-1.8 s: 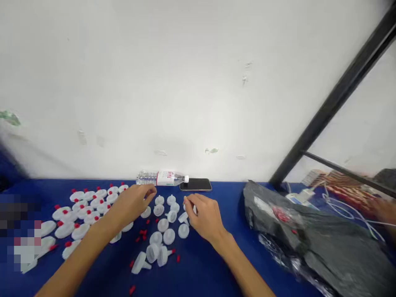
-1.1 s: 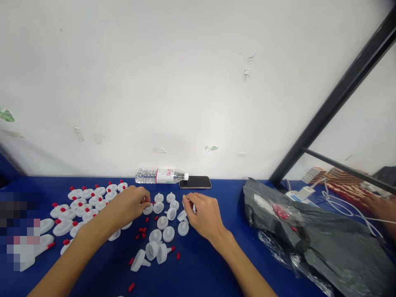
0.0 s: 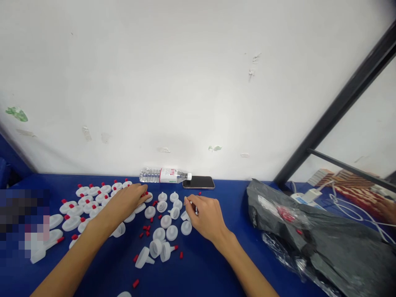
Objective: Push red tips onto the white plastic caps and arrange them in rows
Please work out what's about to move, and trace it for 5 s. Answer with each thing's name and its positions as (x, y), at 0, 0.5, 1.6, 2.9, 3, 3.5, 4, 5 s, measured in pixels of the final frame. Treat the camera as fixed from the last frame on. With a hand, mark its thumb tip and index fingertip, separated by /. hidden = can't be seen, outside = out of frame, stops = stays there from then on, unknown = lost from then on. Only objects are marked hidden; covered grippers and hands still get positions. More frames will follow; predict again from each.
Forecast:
white plastic spout cap: hidden hidden (163, 197) (163, 196) (163, 197) (175, 198) stops
white plastic spout cap: (175, 213) (175, 213) (175, 213) (169, 219) (180, 206) (208, 200) (207, 205) (207, 205)
left hand: (150, 194)/(141, 201) (152, 190)/(137, 198) (160, 180)/(154, 198) (160, 180)/(158, 197) (162, 180)/(158, 197) (177, 191)/(162, 207) (166, 186)/(166, 203) (156, 185)/(154, 198)
right hand: (187, 199)/(189, 211) (187, 200)/(189, 212) (191, 199)/(189, 198) (164, 223)/(171, 216) (178, 208)/(182, 204) (208, 198)/(212, 201) (209, 188)/(211, 197) (207, 190)/(208, 198)

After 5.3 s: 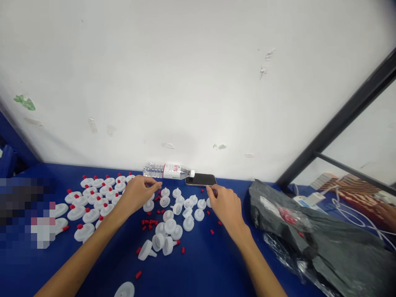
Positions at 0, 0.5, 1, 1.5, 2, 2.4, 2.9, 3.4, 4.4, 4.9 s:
white plastic spout cap: hidden hidden (141, 186) (143, 187) (148, 176) (180, 189) (183, 189) (188, 202) (189, 202) hidden
left hand: (162, 181)/(158, 192) (142, 180)/(134, 171) (138, 182)/(133, 181) (143, 188)/(134, 189) (146, 169)/(137, 187) (176, 177)/(168, 196) (181, 181)/(173, 199) (172, 178)/(166, 196) (169, 172)/(164, 191) (176, 178)/(172, 195)
right hand: (210, 187)/(210, 196) (208, 188)/(208, 196) (207, 189)/(207, 197) (207, 190)/(206, 197) (200, 185)/(198, 192) (171, 209)/(183, 180) (181, 195)/(182, 183) (185, 199)/(184, 200) (181, 202)/(183, 198) (186, 198)/(183, 198)

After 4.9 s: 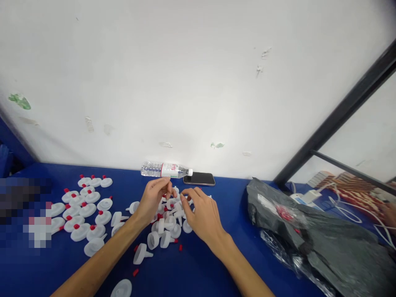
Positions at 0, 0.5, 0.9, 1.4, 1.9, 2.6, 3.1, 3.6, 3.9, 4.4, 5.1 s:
white plastic spout cap: hidden hidden hidden hidden (95, 205) (190, 189) (192, 194) hidden hidden hidden hidden
white plastic spout cap: hidden hidden hidden hidden hidden hidden (174, 185) (182, 189) (182, 186) (183, 187) (181, 184)
left hand: (172, 177)/(169, 194) (149, 175)/(152, 184) (104, 223)/(102, 201) (104, 210)/(104, 208) (100, 208)/(86, 226) (188, 171)/(180, 187) (178, 165)/(169, 180) (186, 168)/(176, 183) (185, 166)/(174, 183) (182, 168)/(176, 183) (179, 168)/(173, 182)
right hand: (183, 196)/(181, 197) (185, 195)/(182, 197) (184, 197)/(180, 200) (182, 199)/(179, 202) (181, 201)/(177, 205) (183, 190)/(183, 185) (190, 195)/(190, 194) (174, 199)/(181, 180) (178, 195)/(181, 183) (179, 193)/(182, 183) (191, 185)/(186, 188)

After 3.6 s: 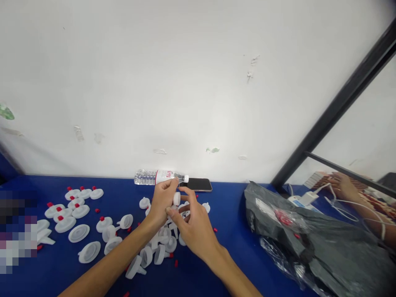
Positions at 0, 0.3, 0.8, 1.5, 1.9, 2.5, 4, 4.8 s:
left hand: (180, 176)/(170, 192) (179, 174)/(168, 192) (176, 176)/(170, 193) (173, 175)/(167, 191) (176, 175)/(171, 191) (179, 180)/(183, 188) (80, 212)/(76, 194) (92, 207)/(88, 210)
right hand: (168, 210)/(176, 189) (172, 206)/(176, 191) (173, 203)/(176, 192) (186, 194)/(181, 197) (190, 192)/(186, 192) (200, 187)/(190, 191) (191, 196)/(185, 204) (186, 201)/(181, 209)

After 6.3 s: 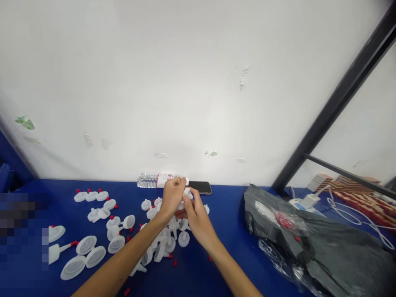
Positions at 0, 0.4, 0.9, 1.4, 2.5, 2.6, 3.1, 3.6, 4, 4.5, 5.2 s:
left hand: (188, 178)/(185, 176) (187, 177)/(184, 176) (189, 181)/(186, 178) (193, 182)/(192, 181) (197, 195)/(194, 194) (198, 195)/(193, 199) (110, 222)/(111, 222) (119, 214)/(119, 216) (86, 198)/(89, 201) (68, 247)/(78, 242) (78, 246)/(88, 236)
right hand: (184, 194)/(182, 190) (183, 194)/(184, 191) (189, 197)/(190, 196) (199, 189)/(194, 194) (198, 190)/(194, 200) (198, 190)/(194, 200) (195, 193)/(193, 203) (194, 194)/(192, 203) (193, 195)/(191, 205) (190, 199)/(188, 207) (189, 200)/(188, 208)

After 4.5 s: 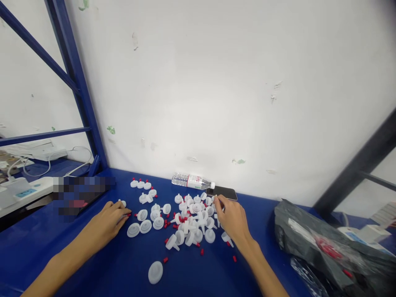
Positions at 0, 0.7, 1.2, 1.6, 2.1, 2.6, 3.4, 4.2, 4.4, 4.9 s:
white cap with red tip: (134, 184) (134, 184) (134, 184) (134, 184) (134, 184) (142, 181) (153, 176) (203, 189) (218, 193) (218, 201)
left hand: (129, 215)/(132, 214) (135, 216)/(139, 212) (144, 216)/(141, 218) (145, 214)/(144, 216) (143, 212)/(147, 209) (141, 178)/(140, 173) (160, 175)/(159, 172) (229, 189)/(226, 185) (225, 188)/(221, 184) (215, 184)/(212, 181)
right hand: (217, 198)/(215, 206) (216, 199)/(215, 207) (215, 200)/(214, 208) (215, 201)/(213, 208) (213, 202)/(214, 211) (213, 202)/(213, 211) (213, 200)/(210, 209) (225, 186)/(216, 187) (225, 185)/(218, 189) (215, 200)/(215, 201)

